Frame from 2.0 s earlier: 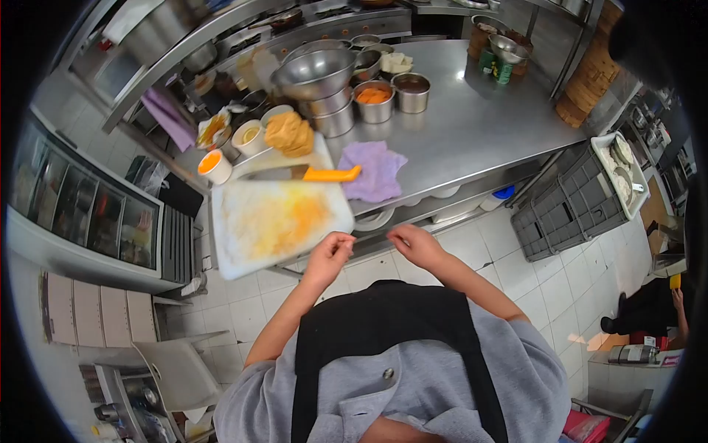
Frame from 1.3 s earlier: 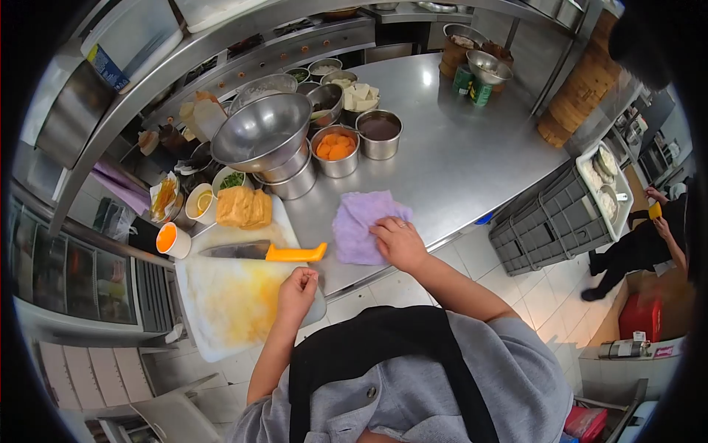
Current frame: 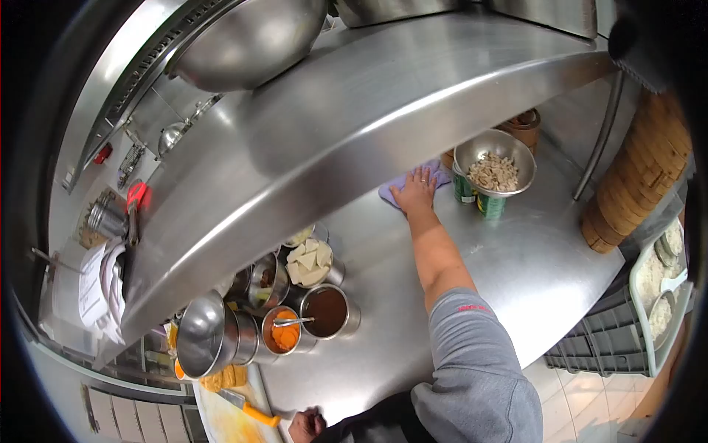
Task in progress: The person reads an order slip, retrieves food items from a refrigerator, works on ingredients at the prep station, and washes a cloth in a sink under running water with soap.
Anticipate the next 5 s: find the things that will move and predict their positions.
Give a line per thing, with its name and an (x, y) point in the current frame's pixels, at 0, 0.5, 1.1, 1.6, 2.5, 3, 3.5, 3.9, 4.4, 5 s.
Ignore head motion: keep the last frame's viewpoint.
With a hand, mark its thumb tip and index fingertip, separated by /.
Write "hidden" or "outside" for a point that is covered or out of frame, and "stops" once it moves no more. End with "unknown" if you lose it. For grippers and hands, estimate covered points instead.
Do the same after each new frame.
purple cleaning cloth: (412, 184) (381, 200) (407, 284) (351, 388) (296, 390) (298, 389) (298, 387) stops
left hand: (318, 415)/(311, 413) (317, 414)/(309, 413) (314, 416)/(312, 416) (304, 424)/(291, 414) (312, 418)/(301, 403) (314, 419)/(302, 404) (313, 418)/(301, 404) (312, 418)/(301, 404) (312, 418)/(301, 405) (309, 421)/(294, 410)
right hand: (391, 186)/(407, 165) (364, 203)/(363, 185) (390, 305)/(392, 280) (334, 409)/(339, 385) (307, 424)/(295, 402) stops

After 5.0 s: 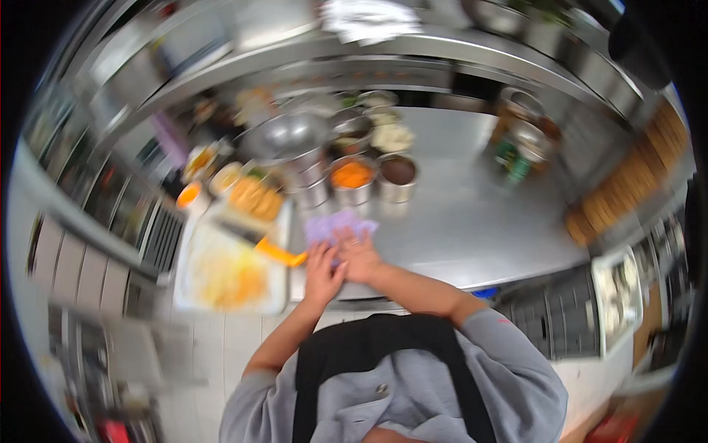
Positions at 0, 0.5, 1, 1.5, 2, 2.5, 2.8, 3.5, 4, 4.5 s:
purple cleaning cloth: (338, 231) (335, 233) (333, 230) (330, 228) (327, 226) (325, 235) (321, 239) stops
stainless steel mixing bowl: (494, 16) (494, 16) (494, 16) (494, 16) (494, 16) (494, 16) (494, 16) (490, 14) (487, 6) outside
left hand: (343, 263)/(335, 245) (338, 267)/(332, 252) (339, 265)/(333, 253) (336, 259)/(330, 254) (337, 259)/(330, 253) (335, 296)/(334, 290) (301, 354)/(299, 350) (301, 403)/(301, 399) (299, 381)/(296, 380) unknown

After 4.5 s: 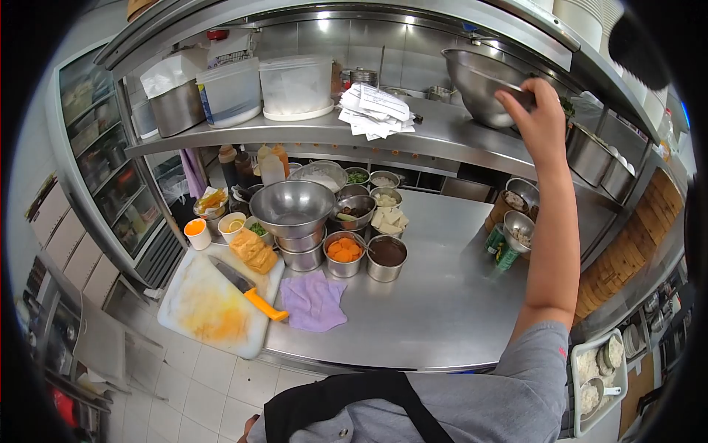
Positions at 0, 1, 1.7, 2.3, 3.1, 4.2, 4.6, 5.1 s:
stainless steel mixing bowl: (487, 86) (210, 309) (322, 280) (314, 281) (289, 321) hidden hidden hidden
right hand: (501, 93)/(524, 89) (238, 341)/(235, 320) (343, 283)/(333, 286) (337, 284)/(332, 289) (299, 333)/(309, 318) (489, 74)/(503, 71) (228, 320)/(259, 299) (112, 395)/(111, 394)

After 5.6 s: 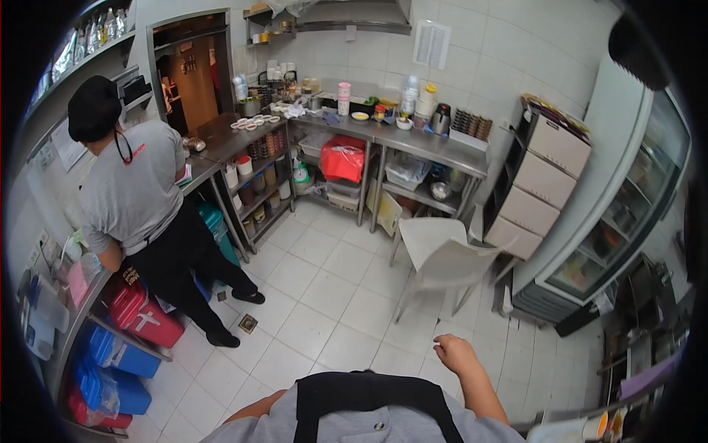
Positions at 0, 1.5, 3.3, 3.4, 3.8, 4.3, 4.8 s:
white order slip with red handwriting: (351, 32) (351, 32) (398, 86) (399, 87) (407, 96) stops
left hand: (301, 388)/(298, 387) (333, 85)/(334, 86) (378, 76)/(384, 76) (379, 76)/(384, 77) (380, 81)/(385, 80) stops
right hand: (436, 346)/(437, 340) (403, 133)/(412, 132) unknown

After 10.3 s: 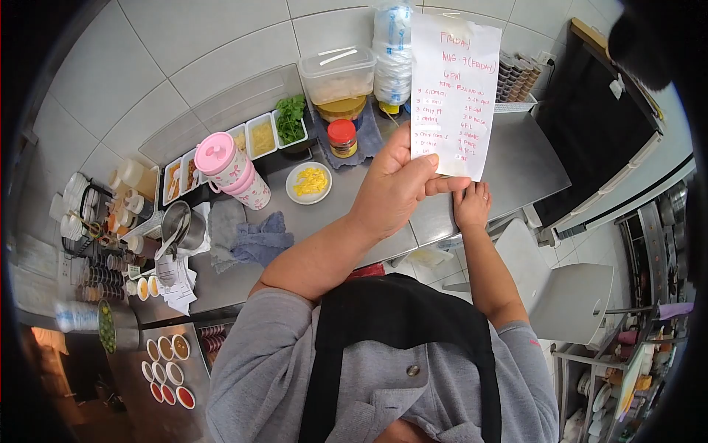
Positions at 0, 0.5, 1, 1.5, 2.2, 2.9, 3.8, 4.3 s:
left hand: (434, 154)/(443, 117) (430, 154)/(442, 119) (429, 153)/(444, 121) (428, 148)/(443, 122) (429, 163)/(441, 121) (429, 167)/(439, 118) stops

